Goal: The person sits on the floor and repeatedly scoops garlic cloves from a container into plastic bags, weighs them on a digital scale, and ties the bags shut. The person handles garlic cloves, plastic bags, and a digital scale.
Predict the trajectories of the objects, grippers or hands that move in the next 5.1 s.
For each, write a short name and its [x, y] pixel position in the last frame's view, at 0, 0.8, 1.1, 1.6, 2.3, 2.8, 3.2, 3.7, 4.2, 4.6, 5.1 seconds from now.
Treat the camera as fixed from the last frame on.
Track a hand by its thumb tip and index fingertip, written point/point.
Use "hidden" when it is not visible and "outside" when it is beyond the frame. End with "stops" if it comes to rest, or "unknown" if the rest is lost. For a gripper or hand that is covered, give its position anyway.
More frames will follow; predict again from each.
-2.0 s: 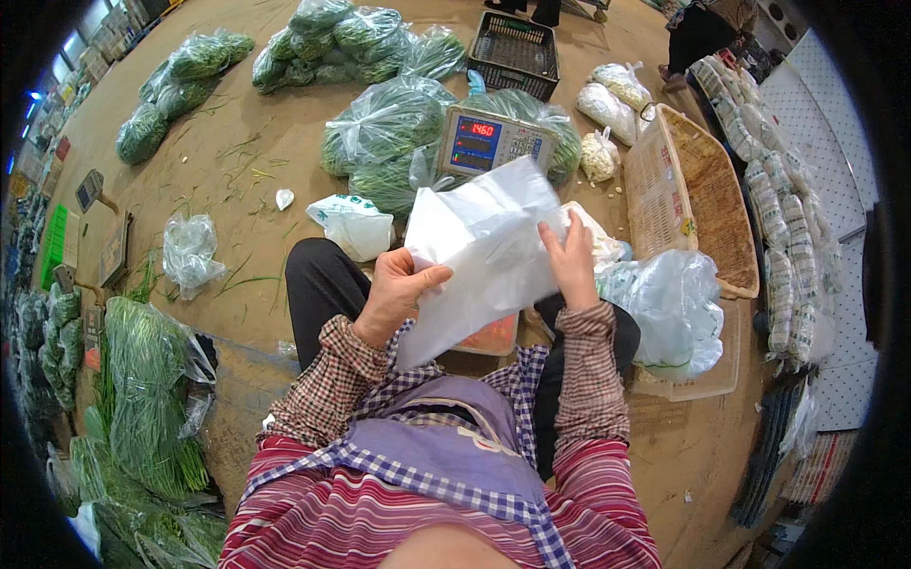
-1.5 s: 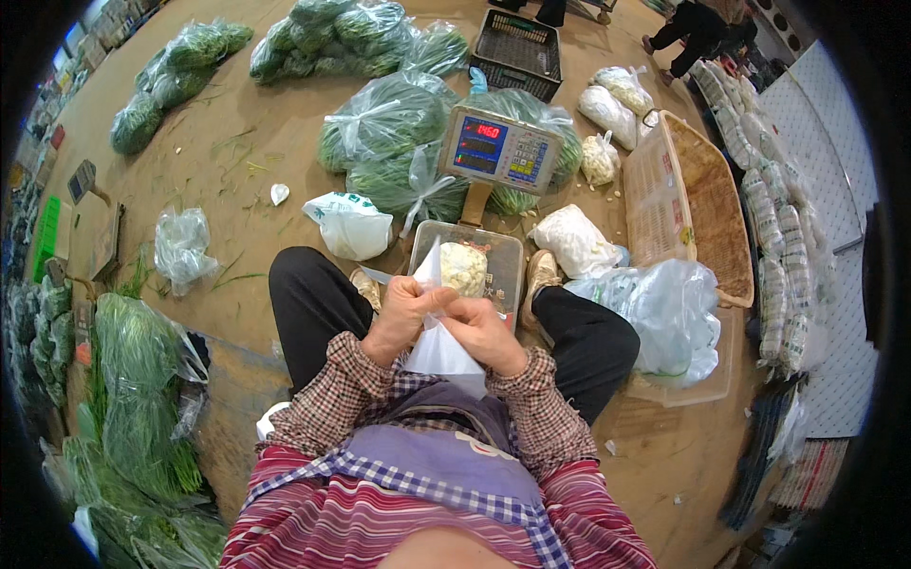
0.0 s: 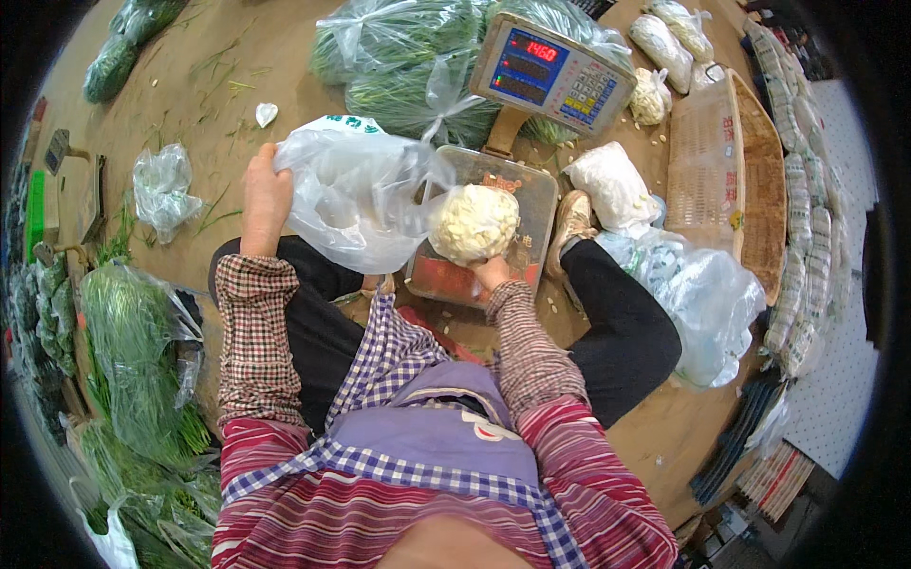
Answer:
translucent white plastic bag: [359, 196] [410, 174] [496, 177] [459, 233] [485, 222] [492, 215] [494, 216] [469, 259] stops
knotted clear bag of garlic cloves: [474, 223] [533, 262] [545, 261] [452, 238] [482, 228] [486, 215] [486, 215] [486, 215] hidden hidden hidden
white garlic bag with green print: [349, 127] [349, 127] [349, 127] [349, 127] [349, 127] [349, 127] [349, 127] [340, 179] [603, 308] [578, 264] [570, 239]
left hand: [284, 170]/[279, 151] [428, 200]/[419, 192] [483, 203]/[500, 202] [402, 226]/[410, 223] [412, 205]/[407, 201] [419, 186]/[427, 188] [366, 157]/[366, 142] [318, 152]/[320, 152] [753, 341]/[754, 312] [596, 218]/[590, 203] [528, 169]/[528, 160]
right hand: [474, 259]/[484, 251] [563, 272]/[561, 282] [621, 293]/[614, 309] [505, 252]/[501, 260] [538, 240]/[551, 234] [559, 225]/[556, 229] [579, 235]/[590, 224] [501, 254]/[510, 221] [625, 330]/[609, 277] [623, 294]/[639, 274] [612, 279]/[636, 264]

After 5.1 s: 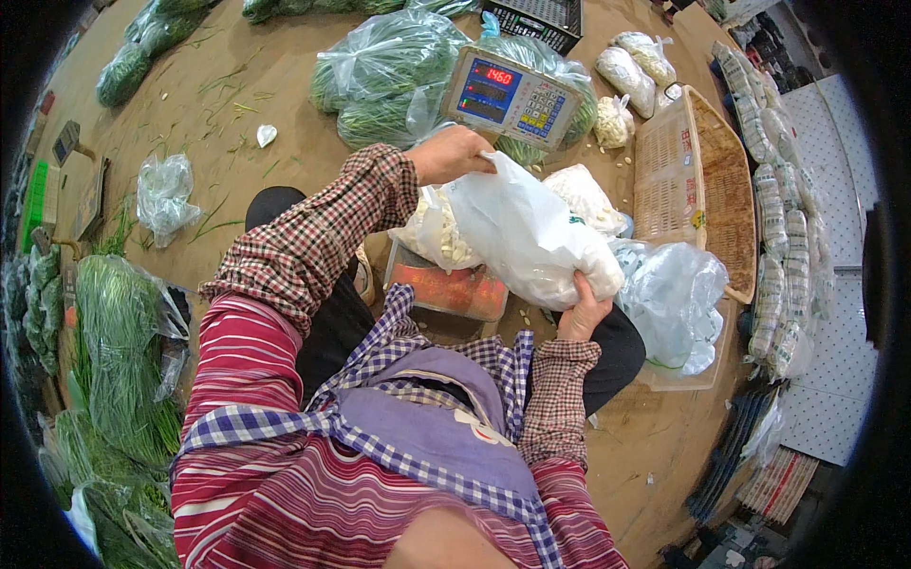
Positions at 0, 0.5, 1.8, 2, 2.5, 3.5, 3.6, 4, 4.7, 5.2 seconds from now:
translucent white plastic bag: [434, 230] [434, 230] [434, 230] [455, 222] [461, 201] [445, 213] [443, 207] [443, 207] [443, 207] [454, 221]
white garlic bag with green print: [534, 235] [535, 231] [358, 156] [365, 168] [360, 182] stops
handful of garlic cloves: hidden hidden hidden hidden hidden [468, 232] [459, 217] [376, 225] hidden hidden
left hand: [493, 171]/[494, 165] [483, 163]/[483, 159] [343, 132]/[344, 134] [361, 163]/[359, 164] [415, 261]/[407, 258] [396, 264]/[403, 254] [363, 226]/[359, 212] [340, 201]/[343, 204] [339, 188]/[339, 186] [395, 261]/[392, 265]
right hand: [576, 273]/[599, 261] [575, 268]/[596, 256] [460, 255]/[451, 261] [431, 273]/[441, 283] [430, 242]/[436, 232] [468, 212]/[462, 220] [452, 196]/[445, 203] [373, 208]/[365, 213] [356, 218]/[350, 213] [430, 281]/[436, 276]

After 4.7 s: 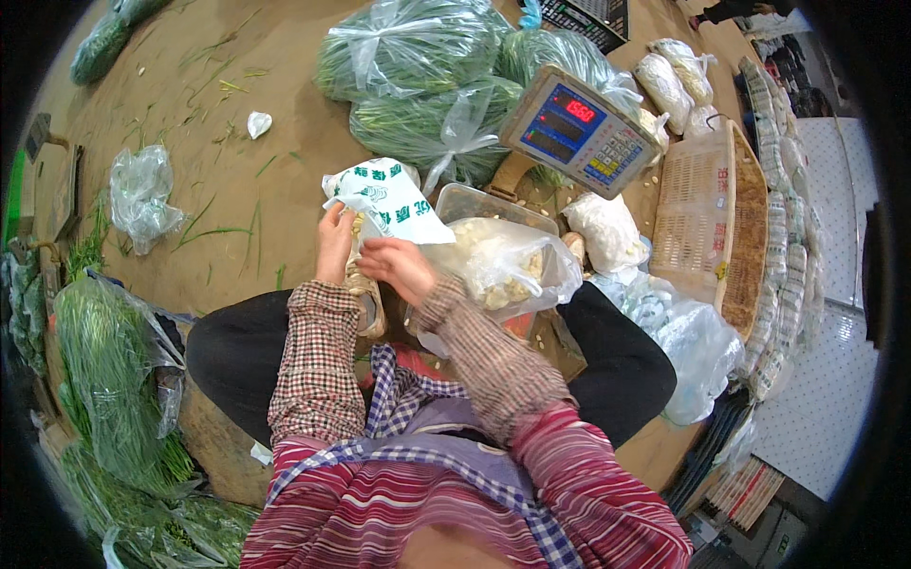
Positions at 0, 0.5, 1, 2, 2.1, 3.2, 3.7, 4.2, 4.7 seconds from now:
translucent white plastic bag: [505, 266] [495, 272] [508, 276] [485, 283] [485, 283] [485, 283] [501, 292] [522, 399] hidden
handful of garlic cloves: hidden hidden hidden [523, 301] [528, 299] [372, 216] hidden hidden hidden
left hand: [350, 209]/[349, 202] [419, 303]/[414, 304] [463, 326]/[462, 327] [350, 225]/[326, 226] [352, 225]/[326, 225] [343, 205]/[341, 200] [479, 325]/[432, 305] [484, 344]/[487, 336] outside
right hand: [375, 252]/[364, 242] [450, 312]/[455, 304] [429, 273]/[423, 277] [520, 280]/[507, 287] [528, 276]/[515, 284] [379, 213]/[371, 209] [534, 294]/[555, 287] [549, 334]/[546, 343] outside/[672, 566]

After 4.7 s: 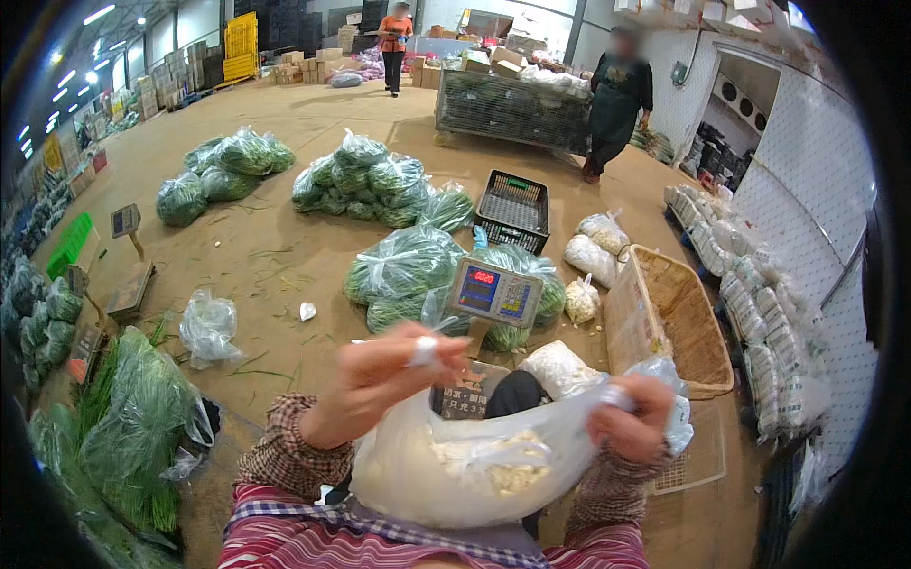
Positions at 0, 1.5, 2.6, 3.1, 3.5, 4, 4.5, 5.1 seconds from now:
translucent white plastic bag: [467, 458] [450, 448] [445, 437] [443, 430] [448, 433] [441, 440] stops
left hand: [438, 382]/[461, 347] [445, 423]/[456, 409] [452, 493]/[441, 487] [479, 432]/[482, 398] [473, 409]/[478, 405] [464, 418]/[472, 403] [453, 424]/[459, 409] [459, 429]/[467, 413]
right hand: [588, 411]/[590, 417] [464, 390]/[459, 393] [483, 358]/[488, 347] [487, 398]/[489, 387] [484, 397]/[482, 395] [475, 389]/[460, 381] [480, 392]/[478, 386] [486, 392]/[482, 385]

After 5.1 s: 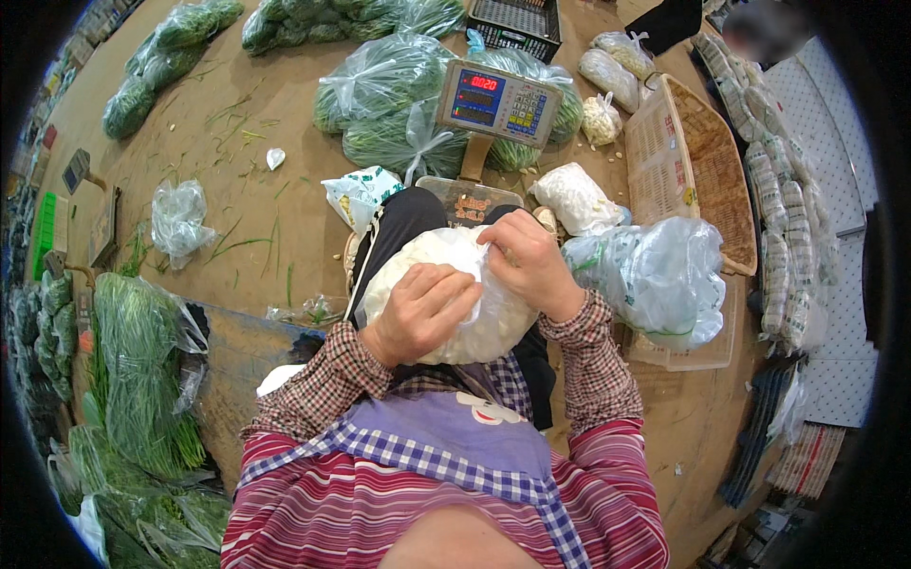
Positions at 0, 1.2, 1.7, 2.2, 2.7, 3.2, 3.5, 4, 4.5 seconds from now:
translucent white plastic bag: [450, 296] [534, 238] [609, 140] stops
translucent white plastic bag: hidden hidden hidden hidden [310, 391] [236, 398] [260, 328] [286, 281] [428, 169]
left hand: [462, 310]/[473, 291] [439, 179]/[449, 158] [405, 198]/[411, 188] [304, 202]/[303, 189] [311, 402]/[287, 408] [232, 409]/[239, 417] [294, 387]/[277, 384] [285, 392]/[271, 383] [357, 273]/[350, 249]
right hand: [497, 250]/[492, 241] [594, 188]/[588, 195] [645, 135]/[644, 133] [590, 243]/[590, 237] [517, 189]/[515, 185] [356, 240]/[351, 237] [266, 361]/[261, 350] [282, 242]/[270, 245] [505, 127]/[469, 111]

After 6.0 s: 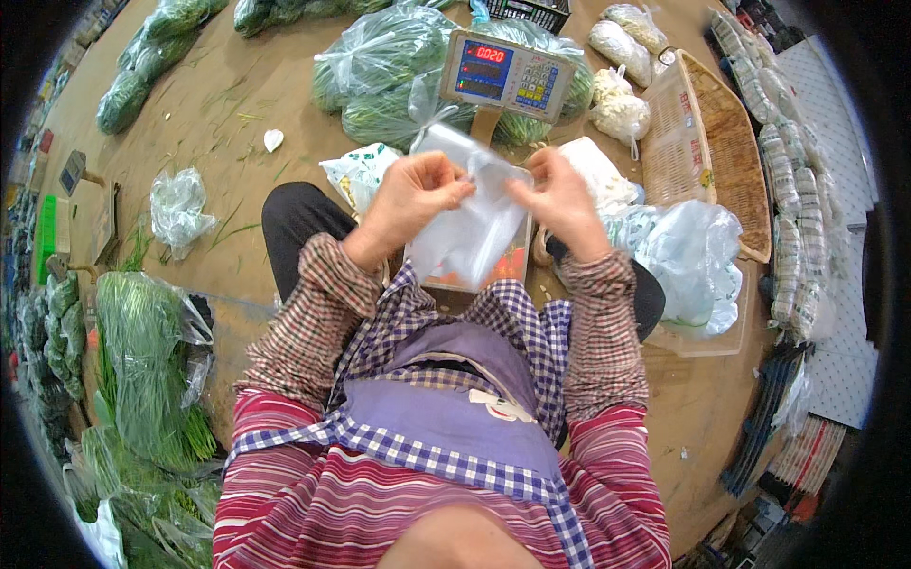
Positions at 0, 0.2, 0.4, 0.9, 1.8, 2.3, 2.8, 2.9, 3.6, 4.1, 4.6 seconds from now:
translucent white plastic bag: [467, 211] [467, 186] [470, 190] [446, 155] [340, 119] [354, 133] [490, 166] [459, 185] [469, 156] [480, 206] [495, 202]
few loose garlic cloves: hidden [470, 252] [470, 252] [470, 252] [490, 234] hidden hidden hidden hidden [489, 188] hidden
left hand: [466, 183]/[455, 188] [388, 145]/[376, 160] [394, 133]/[375, 146] [360, 148]/[365, 140] [255, 133]/[257, 123] [283, 137]/[281, 127] [414, 154]/[418, 146] [380, 135]/[386, 124] [421, 155]/[431, 145] [417, 179]/[421, 178] [435, 188]/[438, 178]
right hand: [514, 188]/[535, 180] [554, 194]/[565, 196] [551, 197]/[572, 148] [530, 162]/[527, 159] [464, 261]/[467, 249] [438, 206]/[442, 198] [534, 208]/[532, 206] [548, 203]/[545, 202] [504, 217]/[505, 214] [494, 212]/[498, 203] [613, 181]/[624, 178]

